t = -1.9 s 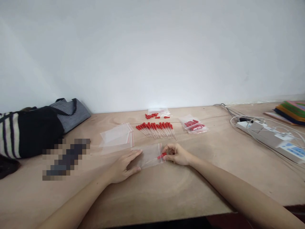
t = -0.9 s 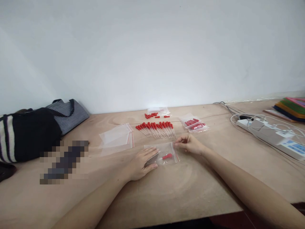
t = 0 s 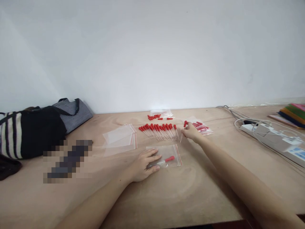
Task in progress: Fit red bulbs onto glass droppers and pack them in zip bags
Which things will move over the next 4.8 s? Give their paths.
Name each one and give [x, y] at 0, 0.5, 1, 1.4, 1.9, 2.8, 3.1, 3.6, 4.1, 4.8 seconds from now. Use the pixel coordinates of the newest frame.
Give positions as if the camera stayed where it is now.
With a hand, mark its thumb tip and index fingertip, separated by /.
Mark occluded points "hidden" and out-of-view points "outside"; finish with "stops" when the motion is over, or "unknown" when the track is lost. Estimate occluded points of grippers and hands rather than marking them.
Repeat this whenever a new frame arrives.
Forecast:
glass dropper with red bulb: [183, 132] [187, 144] [169, 153] [160, 156] stops
glass dropper with red bulb: hidden [185, 133] [185, 133] [185, 133] [184, 137] [183, 147] [172, 152] [162, 161] stops
glass dropper with red bulb: hidden hidden hidden hidden hidden [173, 131] [173, 131] [173, 131] [173, 131] [181, 134]
left hand: [159, 168]/[162, 157] [160, 168]/[162, 157] [159, 167]/[159, 147] [159, 167]/[160, 150] [156, 164]/[159, 152] [157, 165]/[159, 154] stops
right hand: [180, 131]/[182, 124] [185, 141]/[190, 134] [174, 152]/[176, 149] [172, 148]/[174, 148] unknown

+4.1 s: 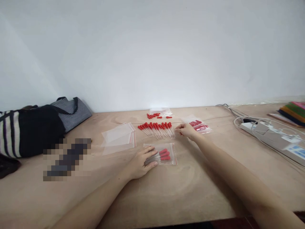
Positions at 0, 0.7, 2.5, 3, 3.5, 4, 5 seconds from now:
glass dropper with red bulb: [173, 130] [180, 132] [160, 151] [158, 150] [158, 150] [158, 150] hidden
glass dropper with red bulb: hidden [171, 131] [171, 131] [176, 133] [181, 135] [177, 141] [159, 150]
left hand: [157, 163]/[158, 152] [155, 164]/[158, 154] [156, 162]/[157, 147] [157, 163]/[157, 148] [157, 162]/[158, 149] [156, 162]/[155, 146] [156, 163]/[155, 146]
right hand: [175, 132]/[176, 133] [178, 131]/[178, 126] [165, 149]/[164, 152] unknown

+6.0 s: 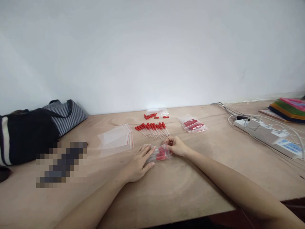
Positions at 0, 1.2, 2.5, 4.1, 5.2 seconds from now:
clear zip bag: [158, 153] [156, 154] [153, 154] [153, 150] [152, 150]
left hand: [154, 163]/[155, 148] [155, 167]/[158, 149] [154, 174]/[161, 156] unknown
right hand: [162, 147]/[164, 147] [167, 156]/[163, 144] [168, 158]/[167, 160] [167, 155]/[168, 156] [165, 156]/[164, 157]

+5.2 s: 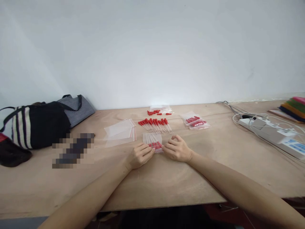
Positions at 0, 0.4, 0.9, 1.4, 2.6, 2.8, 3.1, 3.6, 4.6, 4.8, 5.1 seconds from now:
clear zip bag: [153, 142] [152, 142] [153, 142] [153, 142] [152, 143] [152, 143] [152, 143] [151, 143] [186, 119] [185, 119] [181, 120]
left hand: [154, 152]/[156, 152] [153, 151]/[155, 152] [152, 151]/[154, 150] [150, 151]/[154, 150] [144, 151]/[150, 151] [144, 151]/[149, 151] [147, 153]/[149, 154] [152, 154]/[154, 156] [148, 148]/[150, 146] [147, 148]/[150, 146] [138, 137]/[139, 136]
right hand: [164, 149]/[164, 150] [163, 150]/[162, 151] [162, 148]/[161, 150] [160, 148]/[159, 150] [163, 148]/[160, 148] [172, 143]/[170, 143] [165, 152]/[164, 145] [159, 153]/[154, 150] [188, 125]/[183, 124] [191, 124]/[188, 122] [173, 128]/[172, 127]

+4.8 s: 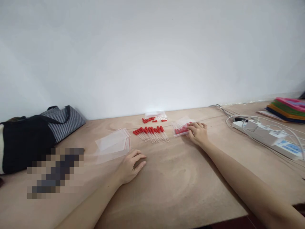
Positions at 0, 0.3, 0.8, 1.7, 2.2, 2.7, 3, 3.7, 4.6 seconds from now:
clear zip bag: [112, 141] [112, 141] [114, 140] [141, 159] [148, 163] [148, 163] [148, 162] [154, 165] [159, 165]
glass dropper with red bulb: [164, 134] [164, 134] [165, 135] [180, 144] [178, 146] [173, 149] [164, 154] [160, 165] [159, 171]
left hand: [144, 161]/[147, 159] [134, 149]/[134, 148] [118, 141]/[118, 144] [154, 170]/[152, 150] [162, 174]/[158, 151] [162, 175]/[158, 152] [162, 173]/[159, 151] [164, 175]/[160, 149] [154, 178]/[154, 157]
right hand: [189, 131]/[185, 129] [170, 137]/[169, 136] [165, 137]/[166, 137] [177, 142]/[181, 135] [178, 140]/[182, 141] [172, 146]/[175, 143] [167, 155]/[167, 151] [168, 160]/[164, 160] [169, 169]/[167, 169]

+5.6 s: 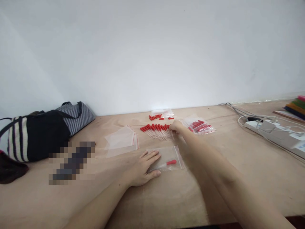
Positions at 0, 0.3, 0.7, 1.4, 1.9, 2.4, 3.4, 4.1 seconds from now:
glass dropper with red bulb: [172, 132] [179, 129] [189, 143] [167, 158] [163, 162] stops
glass dropper with red bulb: hidden hidden [171, 132] [171, 132] [171, 132] [177, 135] [189, 143] [168, 158]
right hand: [167, 128]/[169, 127] [180, 126]/[178, 123] [190, 139]/[192, 132] [173, 158]/[173, 157] [174, 163]/[177, 163] unknown

